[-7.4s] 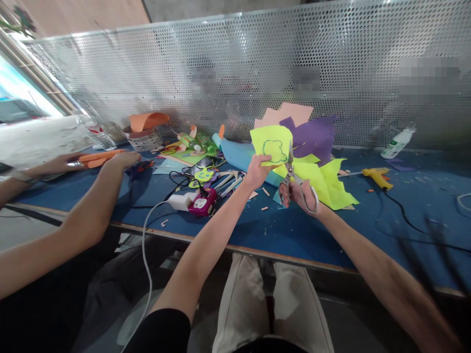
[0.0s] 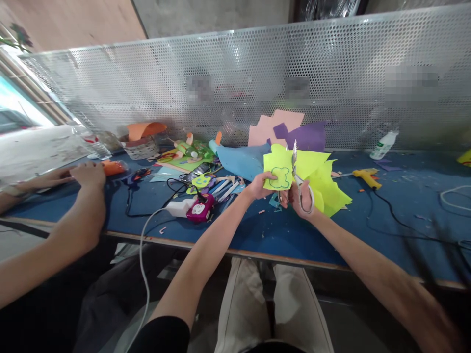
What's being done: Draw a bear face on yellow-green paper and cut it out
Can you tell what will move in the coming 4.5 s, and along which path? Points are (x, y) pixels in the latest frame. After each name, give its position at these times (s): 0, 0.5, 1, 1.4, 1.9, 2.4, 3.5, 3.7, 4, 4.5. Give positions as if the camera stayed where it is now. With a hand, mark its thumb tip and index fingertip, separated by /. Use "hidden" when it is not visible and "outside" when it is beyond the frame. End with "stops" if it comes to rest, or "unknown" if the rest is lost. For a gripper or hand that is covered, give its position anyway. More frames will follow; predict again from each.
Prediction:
metal scissors: (297, 176) (296, 174) (288, 184) (287, 182) (293, 182) (294, 184) (299, 179) (294, 181) stops
yellow-green paper with bear drawing: (279, 174) (278, 171) (270, 179) (269, 181) (276, 178) (275, 182) hidden hidden (275, 179) (276, 177)
left hand: (275, 179)/(288, 177) (275, 174)/(278, 170) (274, 162)/(272, 164) (267, 165)/(267, 168) (275, 166)/(277, 165) (273, 167)/(277, 168) unknown
right hand: (307, 180)/(286, 193) (301, 178)/(285, 190) (289, 188)/(287, 197) (304, 184)/(284, 203) (301, 185)/(285, 197) (305, 188)/(282, 201) (317, 181)/(290, 200) (311, 181)/(287, 199) (294, 190)/(284, 200) (304, 180)/(288, 200)

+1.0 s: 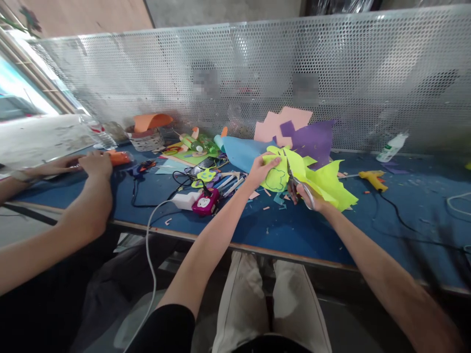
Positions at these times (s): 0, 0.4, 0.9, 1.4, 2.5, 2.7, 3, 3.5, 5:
metal scissors: (294, 181) (295, 179) (300, 179) (302, 181) (307, 177) (302, 178) stops
yellow-green paper with bear drawing: (277, 176) (276, 177) (283, 176) (282, 179) hidden hidden (282, 176) (283, 175) (286, 188)
right hand: (295, 185)/(292, 194) (312, 182)/(290, 200) (309, 182)/(291, 195) (313, 185)/(288, 198) (326, 179)/(296, 198) (319, 180)/(293, 196) (302, 187)/(290, 197) (312, 178)/(294, 197) (308, 183)/(292, 196)

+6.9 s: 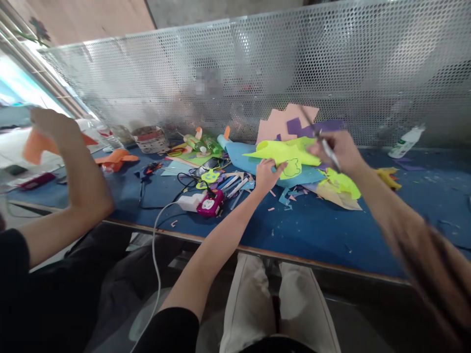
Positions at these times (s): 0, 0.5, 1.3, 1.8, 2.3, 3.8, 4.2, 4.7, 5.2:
metal scissors: (321, 140) (340, 162) (348, 167) (326, 175) (308, 182) stops
yellow-green paper with bear drawing: (289, 169) (304, 178) (307, 165) (279, 153) (279, 152) (287, 155) stops
large yellow-green paper offcut: (288, 149) (313, 150) stops
left hand: (290, 164)/(279, 173) (304, 178)/(295, 180) (309, 180)/(304, 182) (279, 154)/(278, 157) (280, 156)/(281, 160) (290, 162)/(287, 166) stops
right hand: (309, 143)/(318, 152) (322, 169)/(319, 171) (316, 168)/(323, 168) unknown

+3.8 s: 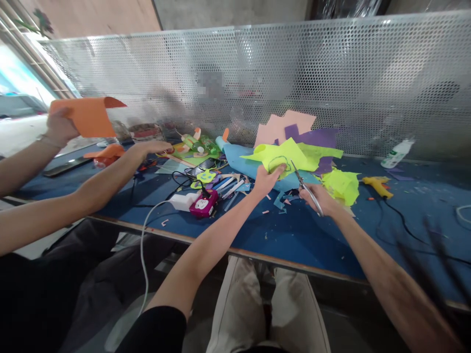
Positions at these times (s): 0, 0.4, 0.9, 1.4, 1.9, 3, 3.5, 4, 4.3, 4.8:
yellow-green paper with bear drawing: (283, 159) (283, 158) (284, 159) (283, 159) (287, 161) (290, 163) stops
left hand: (286, 165)/(284, 170) (287, 164)/(285, 168) (287, 165)/(284, 169) (288, 165)/(286, 169) (292, 168)/(288, 172) stops

